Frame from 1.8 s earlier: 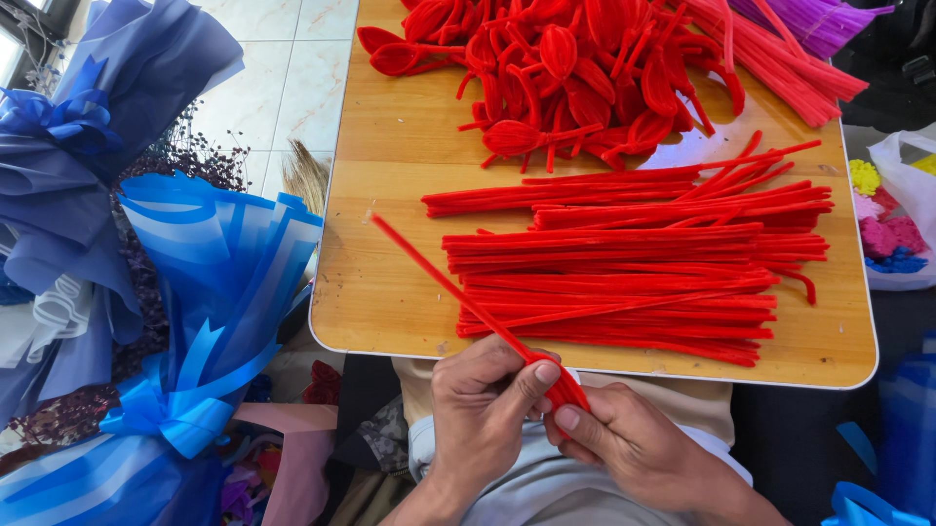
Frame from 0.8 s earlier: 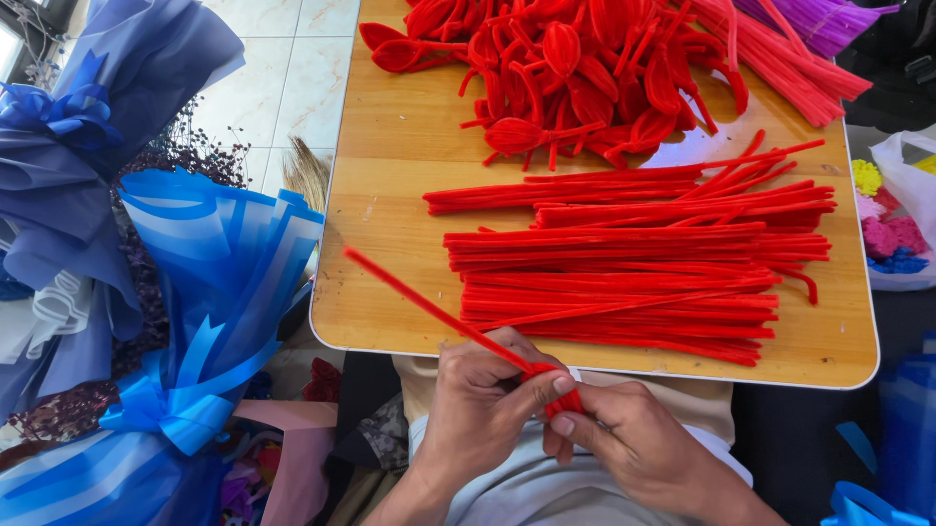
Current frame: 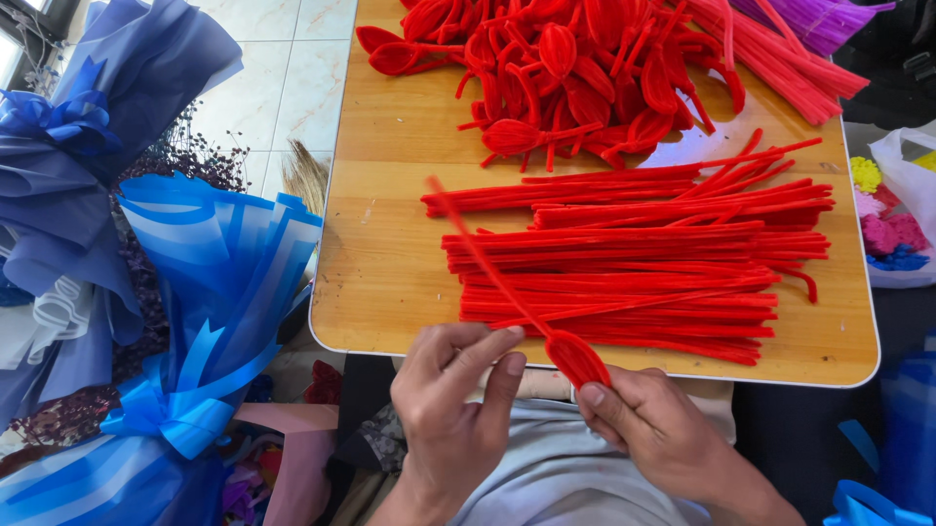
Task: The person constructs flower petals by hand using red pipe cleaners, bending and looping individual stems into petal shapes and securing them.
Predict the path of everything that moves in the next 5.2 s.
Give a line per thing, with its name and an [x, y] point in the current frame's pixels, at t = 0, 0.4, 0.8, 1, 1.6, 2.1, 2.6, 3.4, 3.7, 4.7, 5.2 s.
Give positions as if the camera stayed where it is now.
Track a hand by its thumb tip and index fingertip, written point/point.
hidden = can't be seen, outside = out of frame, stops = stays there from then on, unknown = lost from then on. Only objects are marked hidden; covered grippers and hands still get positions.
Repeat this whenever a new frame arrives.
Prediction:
red pipe cleaner petal: [576, 361] [576, 382] [575, 391] [577, 387] [559, 386] [560, 386] [571, 411] [574, 409] [566, 405] [545, 407] [545, 405]
left hand: [516, 350]/[518, 332] [542, 370]/[540, 360] [570, 399]/[562, 391] [572, 390]/[561, 385] [557, 366]/[548, 402] [533, 358]/[545, 395] [539, 423]/[536, 425] [577, 418]/[545, 436] [564, 405]/[534, 434] [573, 403]/[563, 430] [568, 397]/[563, 418]
right hand: [583, 387]/[605, 431] [590, 403]/[607, 443] [579, 416]/[565, 398] [580, 404]/[552, 380] [566, 409]/[567, 434] [587, 395]/[599, 433] [557, 424]/[603, 435] [575, 426]/[609, 437] [591, 422]/[567, 381] [581, 418]/[559, 392] [579, 414]/[565, 382]

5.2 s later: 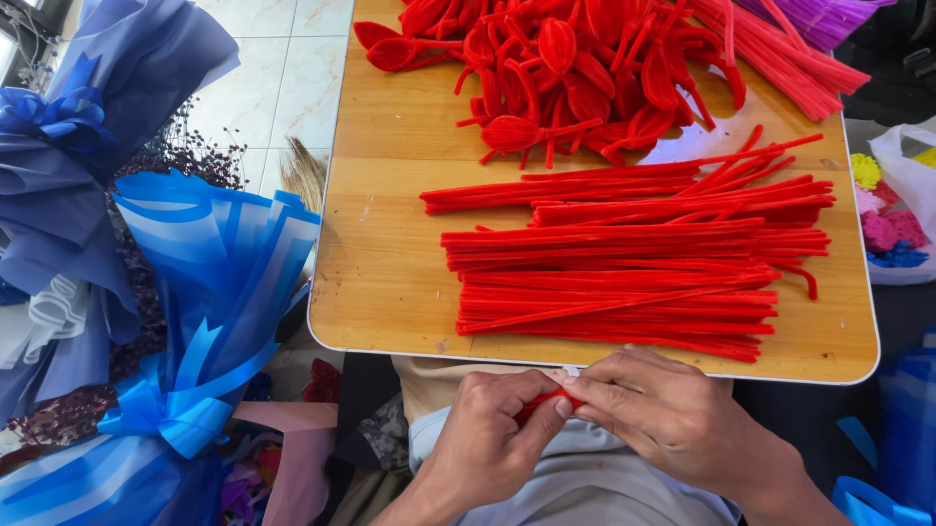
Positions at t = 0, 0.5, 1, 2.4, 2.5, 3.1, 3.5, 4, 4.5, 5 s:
red pipe cleaner petal: [546, 405] [535, 410] [550, 407] [579, 418] [549, 384] [584, 435] [559, 402] [585, 439] [569, 392] [563, 390]
left hand: [568, 397]/[563, 418] [563, 407]/[562, 427] [560, 402]/[545, 427] [576, 430]/[567, 429] [545, 393]/[541, 387] [577, 442]/[572, 443] [554, 408]/[557, 395] [581, 446]/[585, 439] [566, 397]/[569, 385] [566, 392]/[570, 389]
right hand: [579, 414]/[565, 382] [567, 407]/[569, 399] [577, 402]/[575, 393] [575, 377]/[582, 388] [568, 414]/[573, 421] [589, 386]/[593, 393] [573, 426]/[567, 418] [600, 412]/[593, 412] [586, 413]/[583, 412] [581, 387]/[586, 373]

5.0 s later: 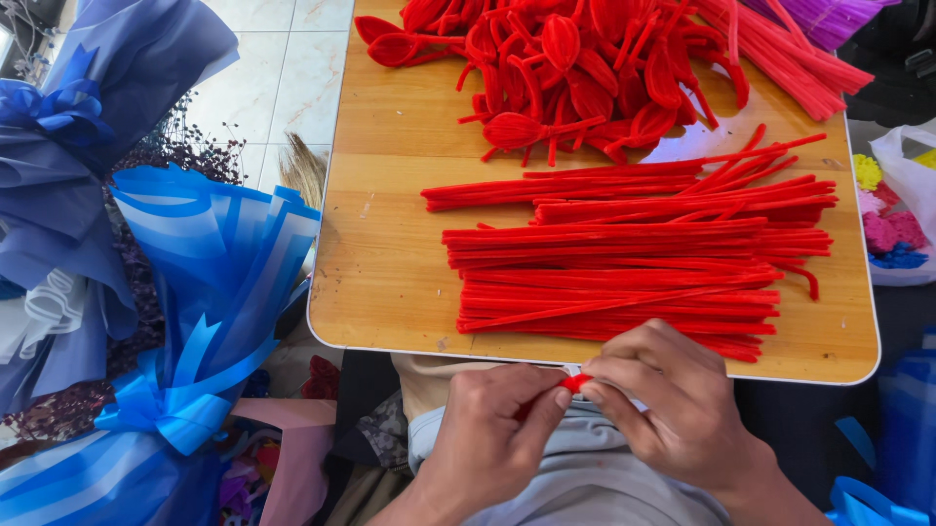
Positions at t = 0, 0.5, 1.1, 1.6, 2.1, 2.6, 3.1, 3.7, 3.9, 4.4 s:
red pipe cleaner petal: [567, 387] [555, 410] [580, 411] [565, 419] [575, 401] [554, 377] [555, 384] [569, 371] [573, 382] [572, 387]
left hand: [570, 389]/[574, 387] [574, 409]/[579, 429] [550, 404]/[561, 411] [577, 420]/[542, 445] [567, 404]/[572, 391] [563, 372]/[563, 379] [569, 374]/[571, 381] [580, 354]/[566, 364] [580, 372]/[586, 383] [560, 410]/[593, 352]
right hand: [585, 384]/[591, 370] [580, 416]/[583, 396] [586, 406]/[613, 434] [577, 425]/[588, 422] [586, 395]/[606, 431] [568, 399]/[564, 436] [563, 398]/[570, 435] [573, 386]/[566, 419] [576, 395]/[597, 425] [575, 408]/[567, 409]

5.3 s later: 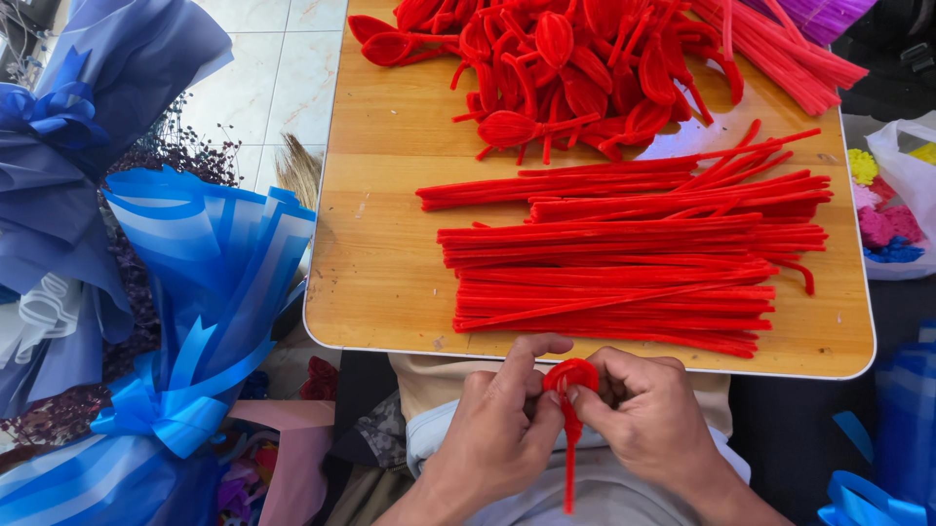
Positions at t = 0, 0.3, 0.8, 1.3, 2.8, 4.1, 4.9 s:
red pipe cleaner petal: [570, 387] [568, 384] [570, 408] [550, 402] [585, 375] [571, 381] [653, 126]
left hand: [545, 396]/[568, 346] [550, 391]/[562, 352] [555, 381]/[557, 381] [552, 366]/[553, 376] [571, 400]/[525, 443] [559, 416]/[519, 450] [532, 379]/[516, 424]
right hand: [572, 392]/[596, 409] [575, 381]/[563, 366] [570, 377]/[574, 378] [581, 383]/[571, 370] [555, 391]/[547, 394] [576, 351]/[579, 357] [721, 172]/[717, 145]

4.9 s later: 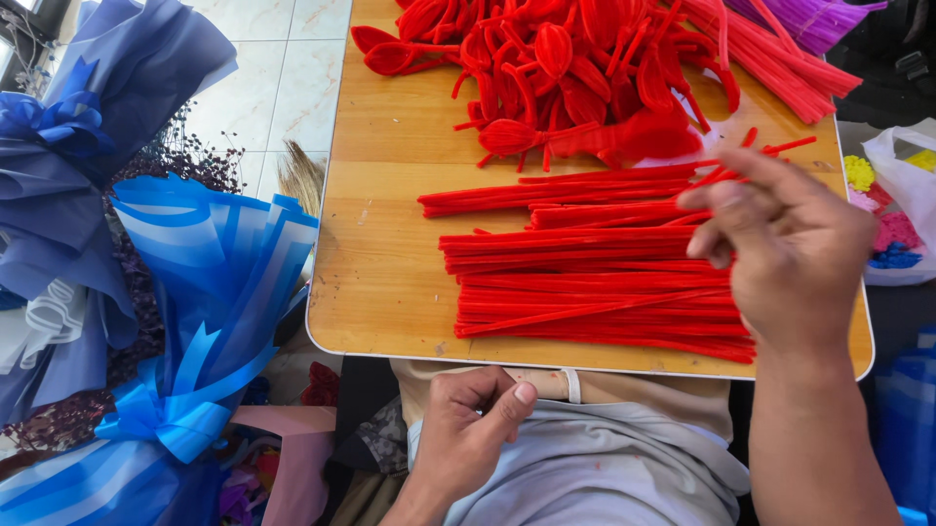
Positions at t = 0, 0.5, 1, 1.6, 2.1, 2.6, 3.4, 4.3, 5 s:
red pipe cleaner petal: [651, 136] [590, 104] stops
red pipe cleaner: [613, 304] [541, 323] [467, 344] [405, 424] [598, 415] [586, 478] [541, 391] [510, 382] [533, 366]
left hand: [533, 385]/[517, 429] [468, 400]/[456, 445] [423, 414]/[433, 402] [248, 396]/[268, 385] [493, 350]/[512, 342] [547, 372]/[552, 373] [486, 350]/[496, 355] [474, 352]/[484, 363] [541, 370]/[542, 382]
right hand: [718, 180]/[714, 153] [548, 315]/[554, 316] [478, 337]/[479, 347] [507, 484]/[496, 488] [654, 385]/[658, 357] [571, 412]/[564, 385] [616, 408]/[542, 416] [578, 427]/[551, 417] [560, 424]/[550, 447]

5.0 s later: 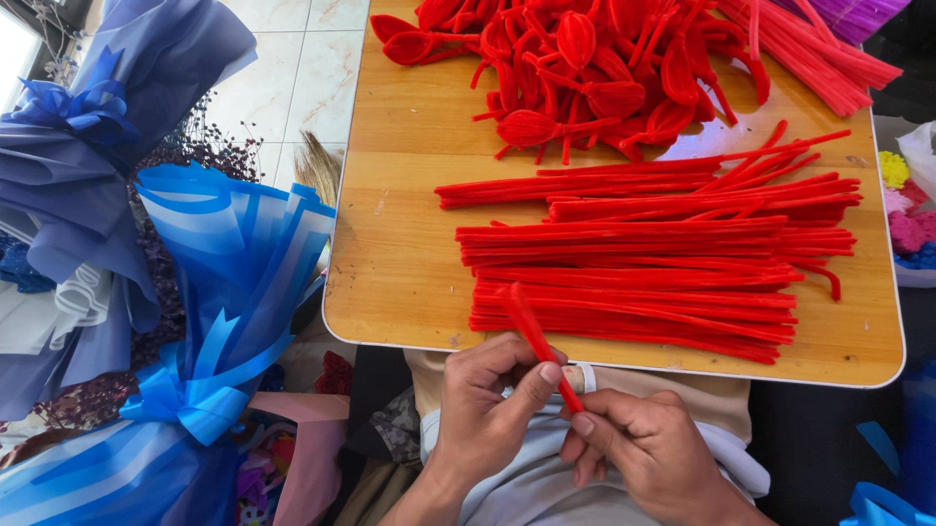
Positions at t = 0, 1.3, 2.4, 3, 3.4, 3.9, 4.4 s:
red pipe cleaner: [550, 358] [571, 385] [561, 367] [527, 358] [484, 344] [426, 346] [465, 370]
red pipe cleaner: hidden hidden hidden [631, 310] [585, 344] [544, 398] [593, 413]
left hand: [559, 362]/[559, 374] [559, 360]/[565, 370] [564, 357]/[572, 340] [504, 332]/[531, 338] [512, 327]/[521, 289] [425, 302]/[442, 279] [523, 346]/[525, 360]
right hand: [576, 417]/[564, 440] [591, 400]/[587, 406] [571, 387]/[573, 419] [634, 309]/[633, 302] [615, 366]/[609, 350] [639, 471]/[607, 480] [652, 386]/[647, 364]

